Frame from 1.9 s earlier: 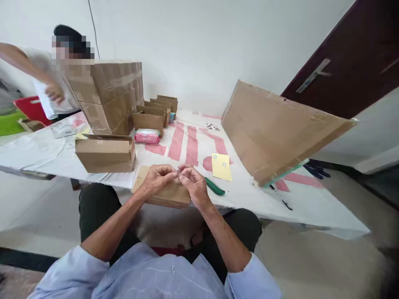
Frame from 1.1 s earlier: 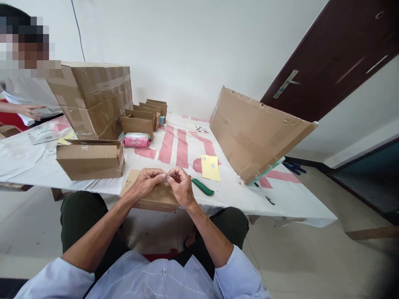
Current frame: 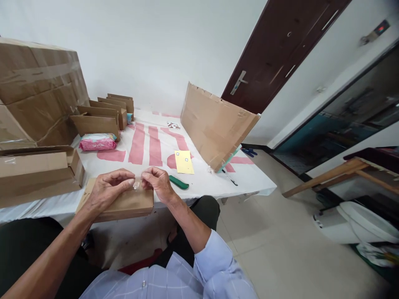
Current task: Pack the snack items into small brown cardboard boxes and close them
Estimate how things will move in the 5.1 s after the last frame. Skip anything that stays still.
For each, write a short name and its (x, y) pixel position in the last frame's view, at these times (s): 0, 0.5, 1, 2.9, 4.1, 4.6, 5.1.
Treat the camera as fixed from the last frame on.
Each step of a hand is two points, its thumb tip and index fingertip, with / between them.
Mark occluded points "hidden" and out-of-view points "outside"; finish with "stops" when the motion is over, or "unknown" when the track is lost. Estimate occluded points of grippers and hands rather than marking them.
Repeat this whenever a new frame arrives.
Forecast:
small brown cardboard box: (118, 202) (115, 189) (116, 185) hidden hidden hidden hidden
piece of clear tape: (138, 183) (182, 173) (198, 168) hidden hidden hidden hidden
left hand: (137, 180)/(134, 179) (134, 192)/(138, 179) (110, 192)/(113, 175) unknown
right hand: (139, 173)/(143, 178) (180, 169)/(181, 173) (194, 165)/(196, 168) (212, 169)/(213, 171) (215, 168)/(213, 167) (215, 163)/(213, 163) (207, 161)/(205, 168)

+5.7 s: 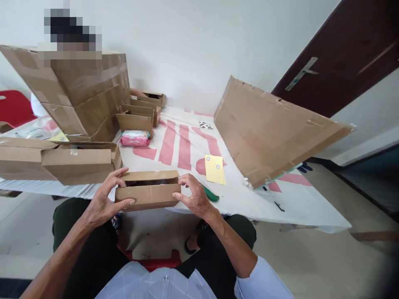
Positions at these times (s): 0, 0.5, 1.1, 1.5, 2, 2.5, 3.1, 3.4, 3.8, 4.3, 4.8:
small brown cardboard box: (148, 189) (148, 192) (156, 190) (158, 186) (160, 188) (166, 183) stops
white Super Meal snack pouch: hidden (153, 187) (153, 187) (154, 184) (153, 180) (176, 153) (130, 134) (151, 134) (154, 135) (154, 137) (178, 35)
left hand: (133, 196)/(124, 190) (134, 200)/(138, 170) (143, 204)/(142, 169) (145, 188)/(144, 169) (140, 174)/(145, 162) (148, 165)/(147, 147) (148, 139)/(150, 121) (139, 143)/(138, 132) (145, 137)/(143, 134) (146, 139)/(145, 138) (136, 70)/(130, 39)
right hand: (174, 192)/(178, 186) (177, 209)/(177, 217) (183, 183)/(185, 184) (169, 184)/(172, 173) (171, 170)/(177, 175) (197, 140)/(198, 147) (169, 138)/(174, 125) (169, 145)/(169, 142) (168, 138)/(169, 142) (165, 140)/(167, 143) (183, 98)/(182, 90)

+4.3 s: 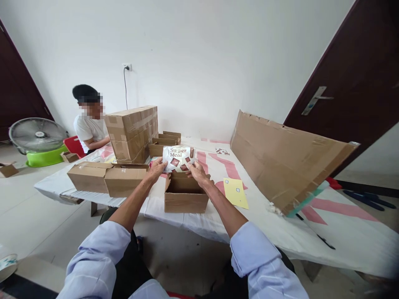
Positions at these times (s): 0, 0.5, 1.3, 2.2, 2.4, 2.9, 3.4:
small brown cardboard box: (186, 195) (186, 195) (191, 186) (165, 162) (166, 159) (169, 153) (170, 149)
white Super Meal snack pouch: (178, 159) (193, 114) (212, 153) (197, 179) (191, 189) (187, 196) (188, 195)
left hand: (171, 162)/(169, 161) (173, 124)/(170, 112) (181, 202)/(192, 184) (157, 162)/(155, 162) (157, 160)/(155, 160) (163, 154)/(161, 155) (169, 152)/(166, 149)
right hand: (185, 163)/(186, 166) (196, 135)/(196, 130) (211, 161)/(212, 162) (200, 185)/(199, 185) (195, 194)/(194, 195) (195, 200)/(196, 204) (197, 199)/(197, 201)

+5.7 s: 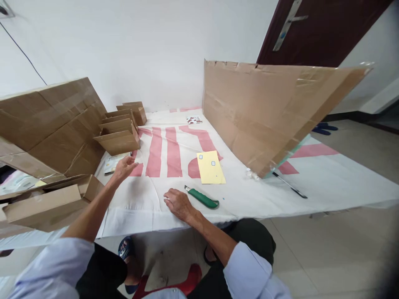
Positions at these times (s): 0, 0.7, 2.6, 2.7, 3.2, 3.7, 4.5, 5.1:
small brown cardboard box: (55, 205) (55, 205) (55, 205) (55, 205) (61, 202) (108, 211) (117, 213) (114, 217)
white Super Meal snack pouch: (116, 163) (116, 163) hidden (112, 151) stops
green utility knife: (202, 197) (202, 197) (202, 197) (202, 197) (195, 191) (209, 191) (219, 204) (219, 204)
right hand: (165, 200)/(162, 199) (172, 192)/(170, 194) (178, 190)/(175, 189) (183, 187)/(180, 185) (201, 192)/(201, 189) (207, 189)/(207, 183) (149, 200)/(145, 184) (139, 201)/(140, 196)

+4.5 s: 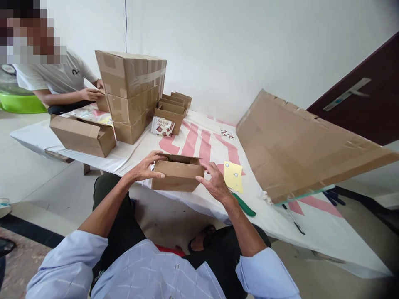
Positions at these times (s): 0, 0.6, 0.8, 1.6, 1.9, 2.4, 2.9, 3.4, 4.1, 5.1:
small brown cardboard box: (177, 173) (178, 174) (178, 174) (179, 176) (176, 175) (181, 179) (181, 178) (180, 177) (183, 177) (180, 182)
piece of clear tape: hidden hidden hidden (182, 167) (183, 166) (212, 176) (268, 195) hidden hidden hidden
left hand: (165, 176)/(168, 160) (168, 177)/(169, 160) (170, 181)/(171, 161) (173, 177)/(174, 166) (173, 174)/(173, 163) (169, 173)/(168, 164) (170, 176)/(167, 165) (168, 176)/(167, 166) (169, 182)/(171, 175) (168, 188)/(174, 169)
right hand: (197, 175)/(198, 163) (194, 173)/(194, 170) (184, 175)/(185, 173) (184, 168)/(182, 171) (184, 165)/(184, 169) (214, 173)/(210, 174) (268, 195)/(265, 194) (263, 197)/(264, 196) (267, 189)/(265, 190) (193, 185)/(194, 174)

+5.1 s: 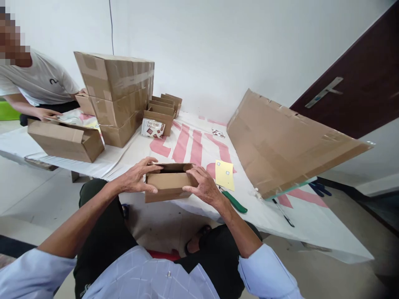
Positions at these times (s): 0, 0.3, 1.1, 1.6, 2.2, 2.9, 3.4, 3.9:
small brown cardboard box: (170, 183) (169, 181) (170, 181) (171, 181) (174, 179) (174, 183) (171, 180) (176, 173)
red snack packet: hidden (170, 179) (170, 179) (170, 179) (170, 179) (169, 185) (169, 179) (191, 150)
left hand: (157, 190)/(163, 170) (145, 190)/(163, 171) (145, 192)/(160, 172) (146, 190)/(156, 177) (149, 197)/(150, 176) (153, 197)/(151, 180) (153, 191)/(152, 173) (159, 177)/(158, 159)
right hand: (183, 185)/(184, 174) (186, 189)/(185, 196) (181, 202)/(181, 190) (182, 201)/(182, 189) (196, 192)/(200, 189) (185, 187)/(182, 182) (185, 176)/(183, 177) (208, 153)/(206, 158)

